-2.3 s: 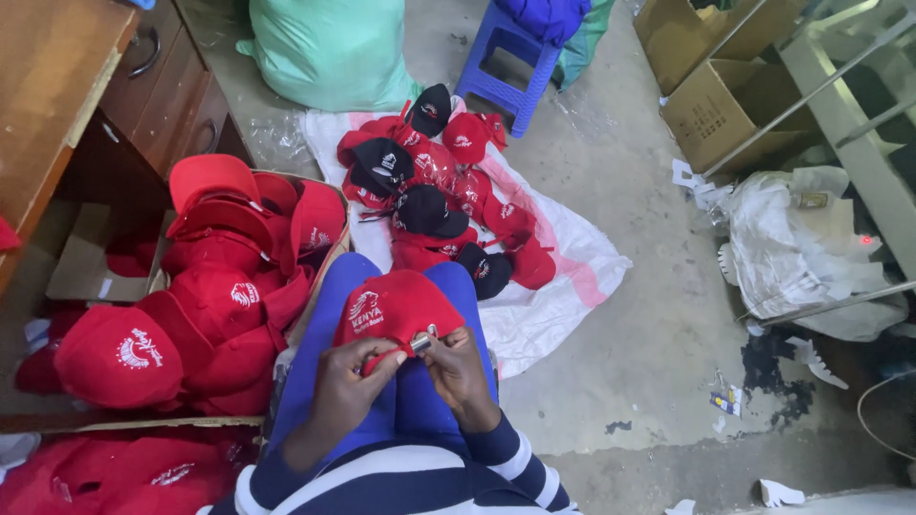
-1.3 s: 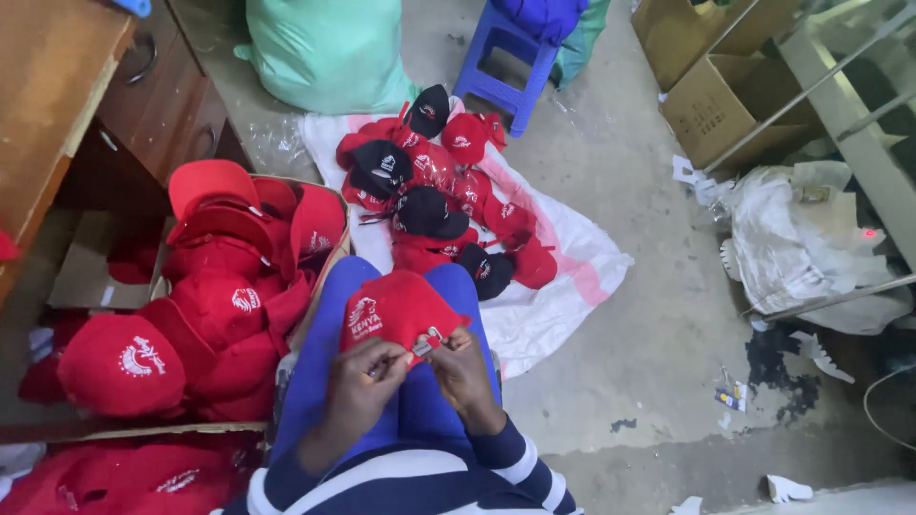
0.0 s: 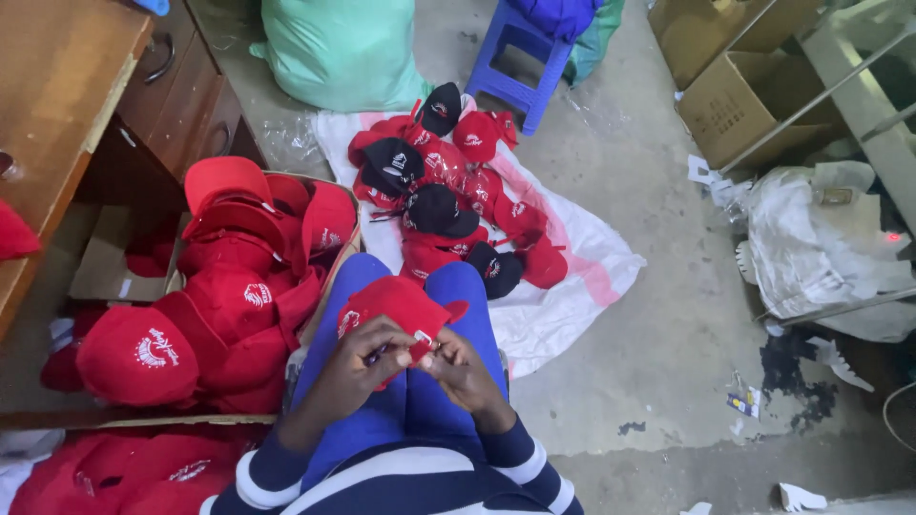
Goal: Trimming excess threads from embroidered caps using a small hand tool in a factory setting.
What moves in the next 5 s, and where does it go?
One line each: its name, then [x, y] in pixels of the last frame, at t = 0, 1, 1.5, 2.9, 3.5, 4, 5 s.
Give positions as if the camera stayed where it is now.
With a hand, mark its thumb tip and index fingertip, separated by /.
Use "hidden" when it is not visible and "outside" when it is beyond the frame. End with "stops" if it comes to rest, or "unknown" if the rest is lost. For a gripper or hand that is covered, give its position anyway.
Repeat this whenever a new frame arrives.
red cap with white embroidery: [396, 315] [406, 309] [407, 304] [420, 388] [387, 298] [335, 343] hidden
left hand: [412, 356]/[416, 353] [411, 364]/[403, 361] [408, 358]/[399, 346] [335, 286]/[349, 271] [318, 293]/[320, 299] [399, 361]/[414, 339] [266, 369]/[279, 358]
right hand: [417, 360]/[407, 329] [438, 339]/[433, 323] [434, 335]/[434, 317] [458, 361]/[443, 353] [440, 318]/[451, 287] [385, 406]/[413, 388] [392, 339]/[390, 335]

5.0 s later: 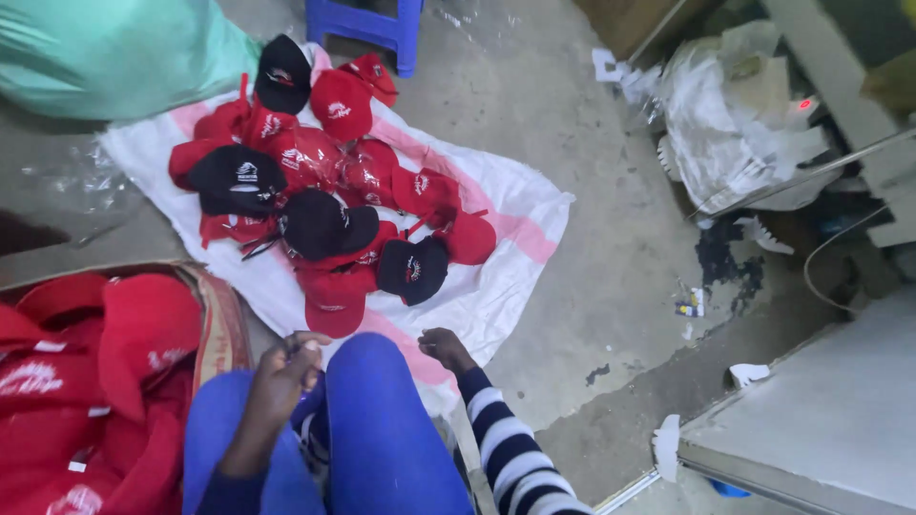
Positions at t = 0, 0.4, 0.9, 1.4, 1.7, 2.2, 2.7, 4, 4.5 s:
black cap with embroidered logos: [412, 269] [442, 254] [432, 306] [382, 261] [374, 254] [364, 253] [468, 358] [474, 405] [490, 420]
black cap with embroidered logos: [326, 225] [326, 225] [326, 225] [326, 225] [453, 242] [447, 295] hidden hidden hidden
red cap with white embroidery: hidden hidden [378, 288] [310, 261] [302, 276] [296, 283] [387, 349] [409, 406] [449, 394]
small purple thread snips: hidden hidden hidden hidden [328, 360] [319, 360] [367, 408] hidden hidden
left hand: [312, 350]/[326, 342] [334, 352]/[347, 355] [391, 340]/[352, 299] [320, 309]/[297, 301] [326, 309]/[297, 325] [317, 311]/[297, 333] [386, 389]/[374, 400] [442, 331]/[437, 307] [463, 370]/[465, 334]
right hand: [421, 348]/[420, 343] [479, 255]/[474, 272] [456, 336]/[460, 314] [491, 240]/[491, 247] [467, 247]/[471, 258] [443, 344]/[446, 346] [432, 431]/[421, 429] [488, 341]/[506, 322] [546, 355]/[552, 356]

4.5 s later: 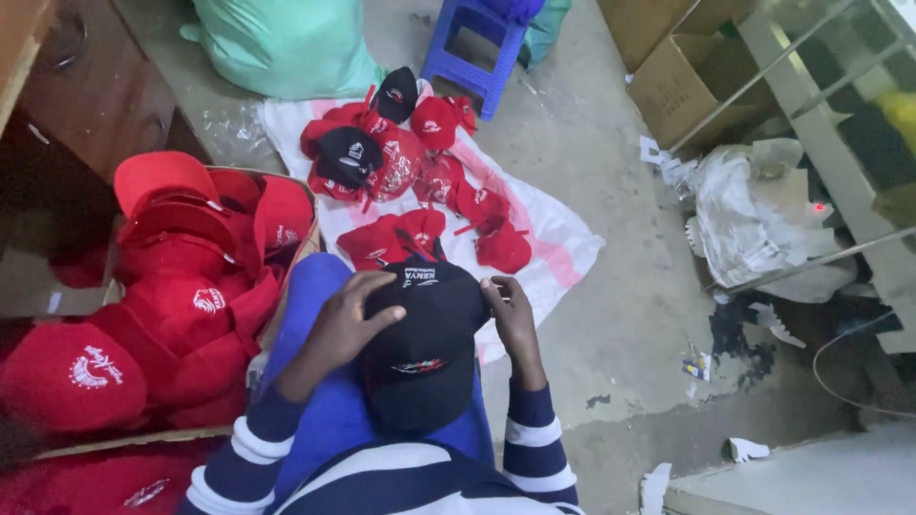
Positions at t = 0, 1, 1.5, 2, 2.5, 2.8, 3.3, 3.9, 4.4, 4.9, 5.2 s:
black cap with embroidered logos: [421, 339] [411, 321] [425, 351] [395, 332] [373, 334] [375, 332] stops
red cap with white embroidery: [387, 339] [459, 291] stops
small purple thread snips: hidden hidden hidden hidden [377, 363] [386, 354] [384, 354] [395, 355] stops
left hand: [401, 314]/[394, 279] [365, 318]/[373, 301] [381, 397]/[414, 380] [335, 343]/[342, 304] [383, 379]/[376, 333] [384, 373]/[383, 334] [382, 365]/[379, 331] [395, 369]/[392, 334] stops
right hand: [482, 280]/[491, 281] [456, 319]/[462, 299] [512, 284]/[459, 313] [436, 328]/[426, 308] [404, 365]/[401, 336] [407, 362]/[418, 352] [423, 344]/[415, 325] [428, 344]/[421, 331] [425, 348]/[417, 328] [420, 350]/[410, 335] [425, 347]/[421, 325]

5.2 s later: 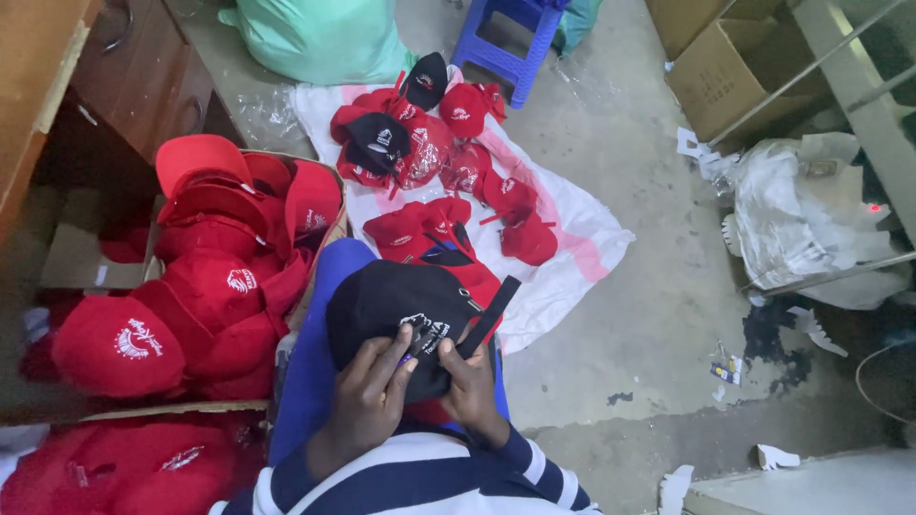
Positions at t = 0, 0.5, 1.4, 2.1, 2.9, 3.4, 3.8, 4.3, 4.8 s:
small purple thread snips: [412, 351] [415, 348] [416, 348] [410, 346] [412, 347] [382, 334] [383, 331] [375, 327] [381, 323]
left hand: [411, 366]/[410, 331] [411, 364]/[411, 330] [415, 364]/[413, 327] [410, 356]/[408, 324] [411, 362]/[414, 323] [393, 347]/[410, 315] [392, 350]/[411, 316] [400, 341]/[413, 315] [407, 336]/[415, 314]
right hand: [443, 344]/[439, 321] [443, 345]/[436, 327] [446, 343]/[441, 337] [445, 343]/[438, 329] [450, 347]/[456, 350] stops

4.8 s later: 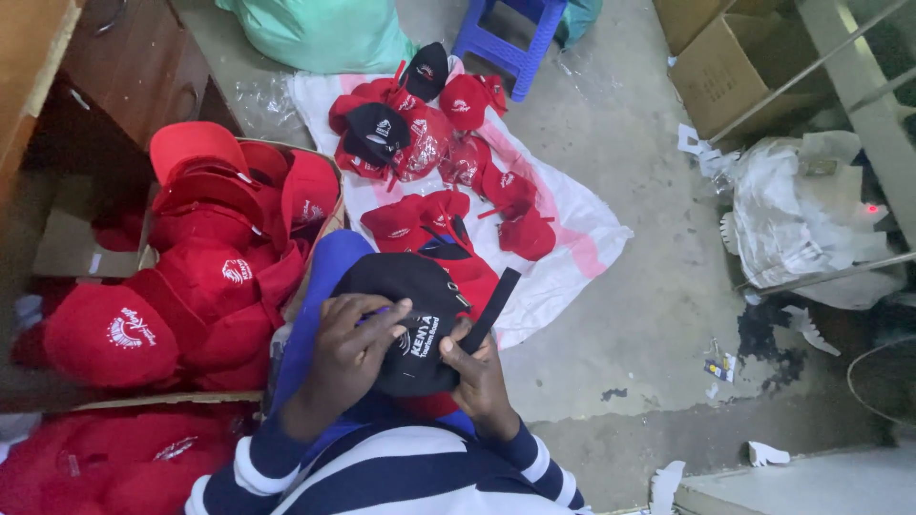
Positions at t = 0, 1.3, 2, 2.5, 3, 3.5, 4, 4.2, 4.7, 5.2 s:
small purple thread snips: [381, 313] [387, 335] [388, 329] [399, 335] [407, 363] [418, 350] [415, 344] [413, 348] [401, 341] [405, 344]
left hand: [407, 326]/[415, 305] [409, 350]/[415, 320] [415, 344]/[423, 318] [405, 344]/[404, 314] [413, 370]/[407, 340] [418, 364]/[414, 339] [411, 357]/[406, 337] [414, 361]/[406, 335] [409, 348]/[406, 313] [407, 353]/[408, 322]
right hand: [447, 342]/[454, 346] [445, 343]/[447, 342] [445, 341]/[451, 344] [454, 334]/[454, 338] [453, 326]/[450, 331] [453, 328]/[450, 335] [455, 326]/[454, 332] [453, 325]/[451, 334] [430, 343]/[432, 317] [428, 345]/[432, 318]

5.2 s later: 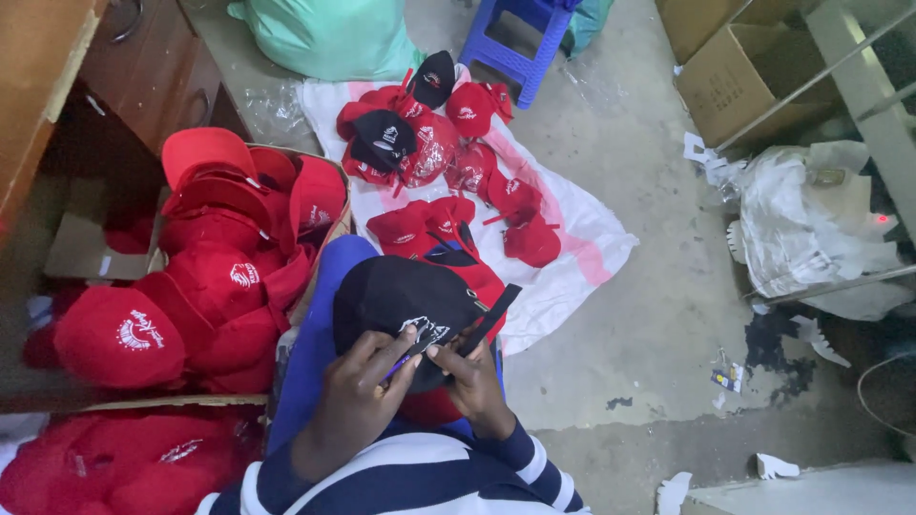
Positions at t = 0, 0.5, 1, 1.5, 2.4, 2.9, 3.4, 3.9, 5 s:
right hand: [432, 355]/[437, 328] [430, 354]/[434, 346] [433, 353]/[439, 346] [435, 353]/[443, 340] [437, 355]/[442, 341] [437, 355]/[450, 324] [435, 358]/[446, 333] [437, 359]/[451, 310] [433, 358]/[448, 320]

